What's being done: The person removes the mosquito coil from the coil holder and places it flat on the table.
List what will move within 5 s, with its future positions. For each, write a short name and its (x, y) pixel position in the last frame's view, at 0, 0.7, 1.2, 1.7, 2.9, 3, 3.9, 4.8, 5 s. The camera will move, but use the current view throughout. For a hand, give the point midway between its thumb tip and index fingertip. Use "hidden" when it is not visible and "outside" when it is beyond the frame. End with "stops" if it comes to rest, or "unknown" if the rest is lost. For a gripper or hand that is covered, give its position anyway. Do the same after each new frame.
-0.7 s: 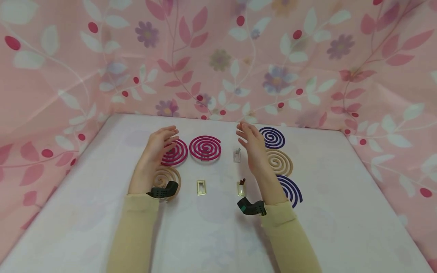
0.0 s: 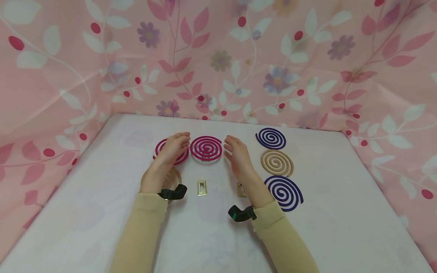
magenta mosquito coil: (206, 148) (206, 148) (206, 147) (206, 147) (207, 145) (207, 145) (218, 142) (281, 134) (289, 137)
left hand: (187, 135) (188, 137) (189, 137) (188, 135) (191, 139) (191, 138) (201, 136) (268, 130) (276, 134)
right hand: (225, 137) (221, 143) (221, 143) (221, 142) (221, 145) (221, 145) (237, 141) (301, 131) (307, 135)

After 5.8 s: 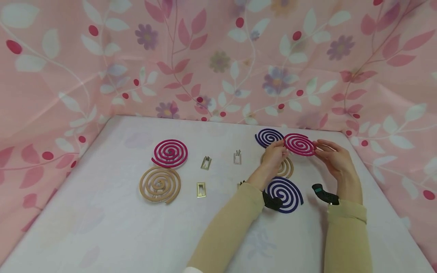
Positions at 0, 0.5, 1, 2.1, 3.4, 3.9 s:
left hand: (286, 145) (286, 148) (288, 149) (294, 151) (286, 145) (223, 139)
right hand: (316, 142) (319, 145) (321, 147) (316, 146) (321, 125) (287, 115)

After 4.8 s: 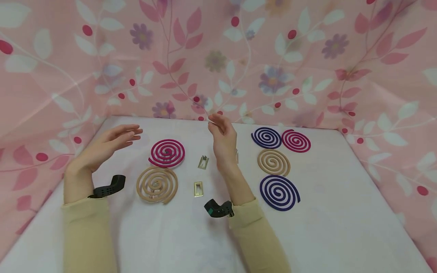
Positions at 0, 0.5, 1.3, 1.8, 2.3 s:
left hand: (134, 132) (137, 136) (144, 141) (148, 144) (149, 144)
right hand: (210, 119) (194, 130) (185, 150) stops

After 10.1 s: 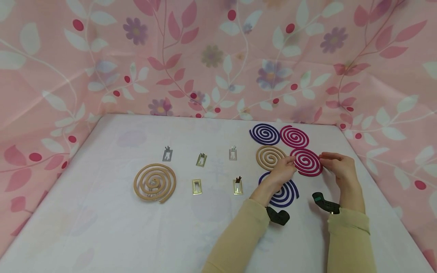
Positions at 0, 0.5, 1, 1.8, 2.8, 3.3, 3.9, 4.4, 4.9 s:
left hand: (296, 163) (297, 163) (293, 153) (207, 144) (136, 164) (140, 172) stops
right hand: (321, 155) (321, 154) (326, 140) (265, 130) (181, 157) (170, 174) (170, 178) stops

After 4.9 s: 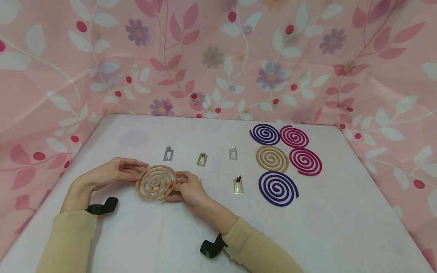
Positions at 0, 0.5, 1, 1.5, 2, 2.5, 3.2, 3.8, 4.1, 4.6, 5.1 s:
beige mosquito coil: (156, 182) (155, 182) (155, 179) (160, 170) (172, 164) (200, 160) (247, 155) (280, 152) (297, 153) (313, 164) (315, 174)
left hand: (141, 173) (140, 172) (138, 170) (140, 161) (152, 158) (176, 155) (223, 146) (257, 141) (273, 144) (291, 157) (295, 170)
right hand: (169, 180) (170, 180) (168, 177) (175, 166) (188, 158) (216, 153) (263, 148) (298, 145) (312, 147) (329, 159) (328, 168)

